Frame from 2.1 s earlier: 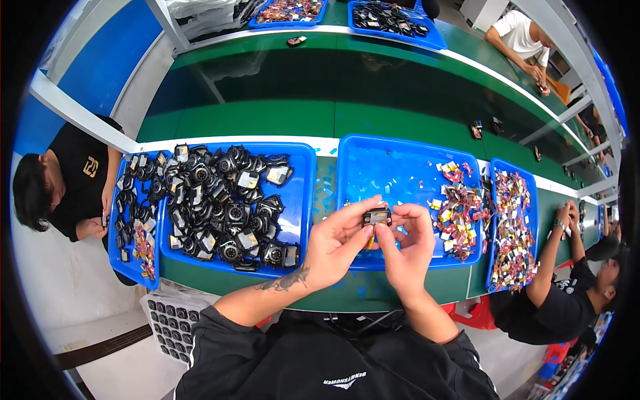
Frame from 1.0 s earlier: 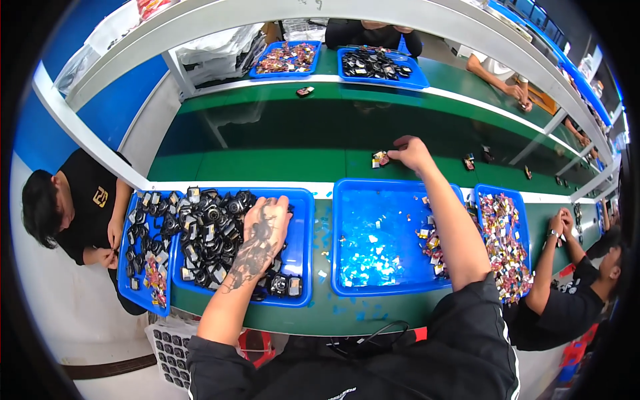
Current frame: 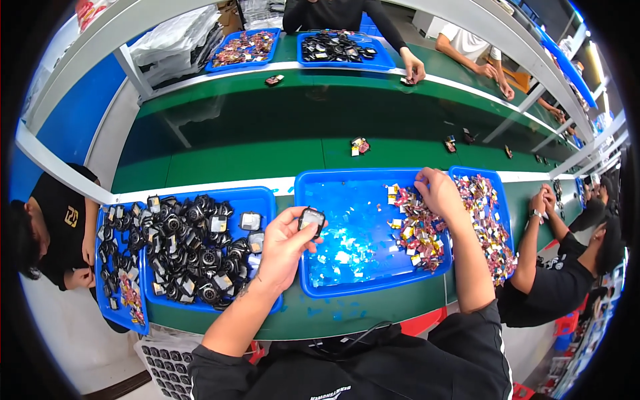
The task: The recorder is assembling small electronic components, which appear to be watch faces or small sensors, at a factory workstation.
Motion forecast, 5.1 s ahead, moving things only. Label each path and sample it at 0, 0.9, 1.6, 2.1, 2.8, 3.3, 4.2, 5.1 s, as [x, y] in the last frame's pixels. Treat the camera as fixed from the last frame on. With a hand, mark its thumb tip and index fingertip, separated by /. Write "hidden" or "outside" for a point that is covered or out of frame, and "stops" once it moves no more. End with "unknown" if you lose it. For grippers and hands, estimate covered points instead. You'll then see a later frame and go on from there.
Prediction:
black watch case: [311, 221] [312, 228] [319, 225] [312, 220] [332, 246] [324, 236] [331, 241] [339, 234]
small red circuit board with wires: hidden [401, 210] [381, 213] [387, 215] [354, 257] [348, 254] [350, 251] [342, 253]
left hand: [316, 224]/[315, 213] [319, 228]/[321, 218] [317, 229]/[324, 218] [323, 239]/[330, 219] [352, 268]/[350, 258] [344, 253]/[346, 245] [345, 256]/[352, 254] [336, 249]/[341, 224]
right hand: [418, 184]/[422, 181] [404, 205]/[404, 200] [385, 222]/[388, 211] [397, 210]/[392, 201] [354, 253]/[358, 250] [367, 242]/[367, 235] [353, 250]/[345, 240] [344, 247]/[348, 244]

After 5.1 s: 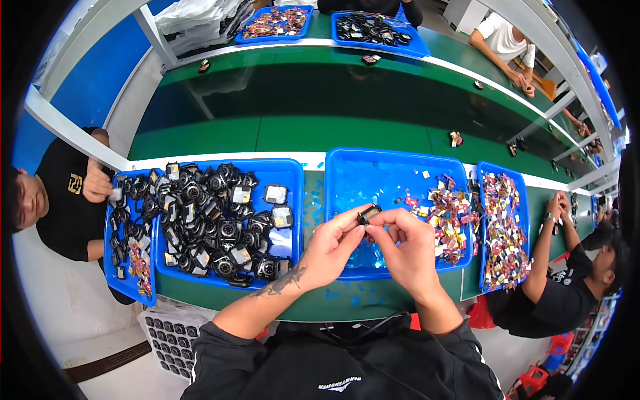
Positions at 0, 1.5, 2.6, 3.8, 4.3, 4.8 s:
black watch case: [369, 215] [385, 211] [380, 223] [380, 129] [410, 129] [410, 129]
black watch case: [282, 216] [282, 216] [282, 216] [286, 214] [300, 202] [362, 231]
small red circuit board with wires: [369, 236] [385, 233] [383, 233] [378, 125] [410, 126] [410, 126]
left hand: [363, 231]/[370, 206] [357, 220]/[363, 192] [367, 243]/[378, 222] [283, 228]/[280, 210] [291, 207]/[296, 192] [362, 231]/[361, 225]
right hand: [372, 230]/[377, 226] [384, 235]/[386, 224] [381, 239]/[394, 217] [383, 130]/[386, 114] [385, 156]/[387, 147] [394, 207]/[397, 201]

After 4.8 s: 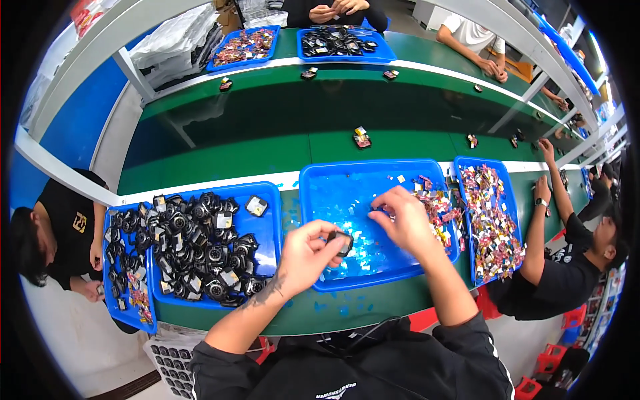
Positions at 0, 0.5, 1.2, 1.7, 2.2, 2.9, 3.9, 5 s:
black watch case: [340, 243] [319, 221] [318, 231] [317, 242] [322, 227] [324, 230] [319, 235] [331, 235]
small red circuit board with wires: [385, 211] [335, 230] [317, 243] [323, 241] [305, 241] hidden [326, 254] [330, 243]
left hand: [341, 243]/[340, 237] [349, 234]/[353, 221] [351, 245]/[351, 237] [347, 244]/[354, 234] [335, 242]/[337, 207] [340, 247]/[345, 215] [338, 250]/[348, 236] [346, 251]/[353, 236]
right hand: [372, 215]/[375, 209] [376, 215]/[372, 216] [359, 224]/[361, 225] [356, 245]/[349, 232] [348, 239]/[344, 225] [343, 239]/[350, 237] [361, 246]/[361, 243] [358, 249]/[367, 229]

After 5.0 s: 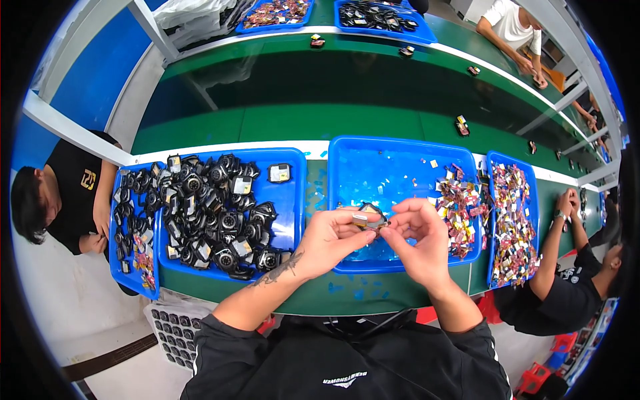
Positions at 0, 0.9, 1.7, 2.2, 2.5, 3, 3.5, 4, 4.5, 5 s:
black watch case: [371, 215] [374, 121] [408, 109] stops
black watch case: [279, 173] hidden [343, 185] [347, 186] [366, 199] [365, 210] [366, 214] [370, 210] [364, 203] [373, 205]
small red circuit board with wires: [371, 225] [370, 118] [405, 108] stops
small red circuit board with wires: hidden hidden hidden [447, 150] [389, 219] [382, 221] [382, 223] [392, 218] [390, 219] [373, 219]
left hand: [370, 233]/[378, 217] [297, 176]/[297, 163] [338, 178]/[335, 173] [357, 201]/[360, 179] [380, 228]/[382, 214] [377, 229]/[380, 222] [378, 231]/[385, 232] [375, 226]/[384, 213] [372, 224]/[380, 204] [369, 226]/[376, 193]
right hand: [383, 232]/[395, 212] [386, 131]/[393, 112] [444, 165]/[448, 164] [453, 164]/[453, 158] [394, 213]/[396, 209] [388, 219]/[392, 215] [389, 225]/[383, 212] [395, 215]/[395, 209] [390, 223]/[391, 208] [378, 217]/[379, 212]

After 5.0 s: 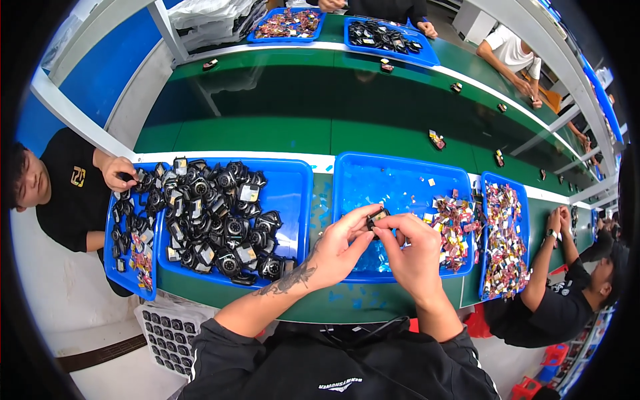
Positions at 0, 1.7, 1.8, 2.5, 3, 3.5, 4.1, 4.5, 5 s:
black watch case: [377, 218] [384, 225] [383, 227] [387, 221] [375, 230] [402, 129] [441, 137] stops
black watch case: [249, 193] [249, 193] [249, 193] [249, 193] [249, 193] [287, 203] [342, 217] [352, 218] [346, 211]
small red circuit board with wires: [375, 231] [402, 239] [400, 240] [389, 233] [383, 235] [400, 125] [439, 135] stops
left hand: [370, 238]/[379, 207] [367, 243]/[377, 233] [368, 243]/[375, 233] [371, 244]/[384, 222] [373, 242]/[380, 220] [249, 199]/[250, 181] [339, 209]/[343, 200] [353, 218]/[356, 199] [358, 229]/[365, 220]
right hand: [381, 229]/[382, 224] [388, 243]/[390, 238] [389, 241]/[393, 236] [386, 239]/[401, 233] [375, 239]/[391, 217] [393, 130]/[403, 120] [451, 190]/[451, 185] [462, 199]/[460, 190] [452, 208]/[453, 208]

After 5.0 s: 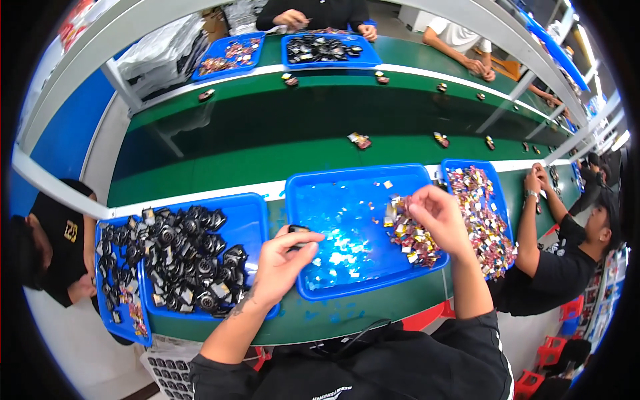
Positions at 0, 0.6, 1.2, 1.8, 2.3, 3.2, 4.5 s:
black watch case: [298, 233] [312, 243] [318, 248] [311, 249] [309, 243] [323, 238] [326, 248]
small red circuit board with wires: [405, 205] [341, 249] [348, 258] [348, 264] [339, 245] [328, 250] [327, 265]
left hand: [316, 248]/[322, 237] [334, 256]/[333, 252] [342, 279]/[341, 256] [341, 273]/[338, 263] [334, 256]/[333, 246] [324, 251]/[326, 224] [322, 263]/[327, 233]
right hand: [410, 206]/[411, 205] [346, 260]/[344, 244] [354, 268]/[346, 239] [348, 257]/[349, 260] [344, 245]/[341, 240] [334, 247]/[336, 239] [324, 253]/[351, 246]

